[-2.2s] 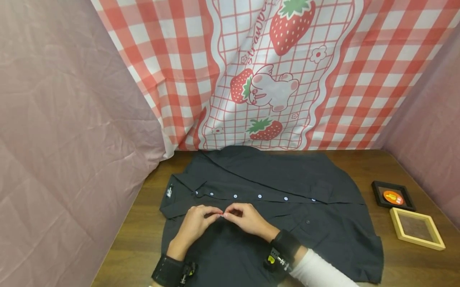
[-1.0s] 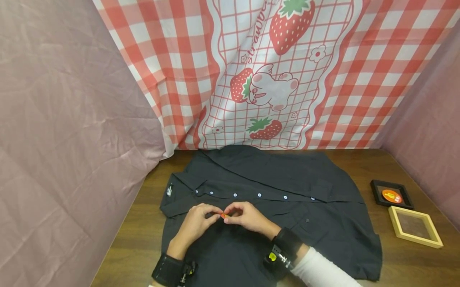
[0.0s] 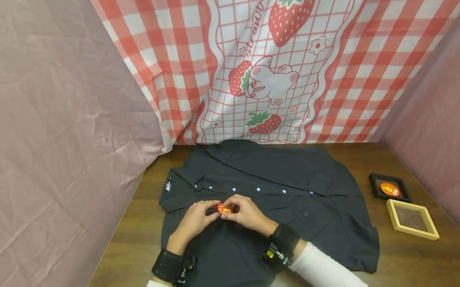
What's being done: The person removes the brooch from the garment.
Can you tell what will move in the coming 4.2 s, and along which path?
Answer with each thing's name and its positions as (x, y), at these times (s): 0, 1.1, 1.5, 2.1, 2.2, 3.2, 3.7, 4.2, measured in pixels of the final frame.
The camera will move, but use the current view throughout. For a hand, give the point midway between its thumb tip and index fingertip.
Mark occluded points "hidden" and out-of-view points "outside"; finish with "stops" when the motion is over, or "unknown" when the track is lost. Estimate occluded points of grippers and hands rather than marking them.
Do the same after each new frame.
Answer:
round red-orange brooch: (225, 209) (229, 208) (231, 209) (234, 206) (235, 207) (242, 207) (245, 205) (250, 203)
left hand: (225, 208) (224, 216) (224, 219) (221, 221) unknown
right hand: (227, 212) (230, 210) (232, 211) (234, 209) (235, 209) (243, 210) (246, 207) (250, 205)

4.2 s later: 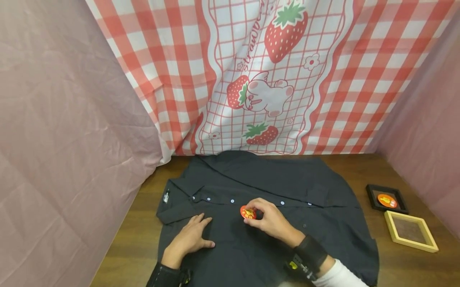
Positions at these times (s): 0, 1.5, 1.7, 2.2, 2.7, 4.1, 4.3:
round red-orange brooch: (248, 213) (262, 205) (263, 204) (268, 202) (272, 200) (290, 196) (292, 196)
right hand: (248, 215) (261, 205) (263, 205) (268, 203) (272, 202) (289, 198) (292, 197)

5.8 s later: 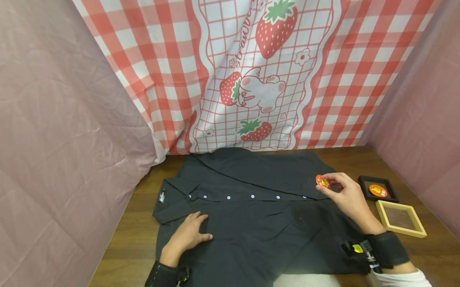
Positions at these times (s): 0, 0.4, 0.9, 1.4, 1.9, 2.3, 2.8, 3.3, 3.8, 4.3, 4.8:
round red-orange brooch: (323, 183) (329, 183) (341, 183) (350, 185) (363, 187) (372, 190) (395, 189) (403, 197) (405, 205) (401, 211) hidden
right hand: (322, 182) (328, 183) (340, 183) (349, 184) (362, 186) (372, 189) (395, 188) (399, 195) (405, 202) (404, 212) unknown

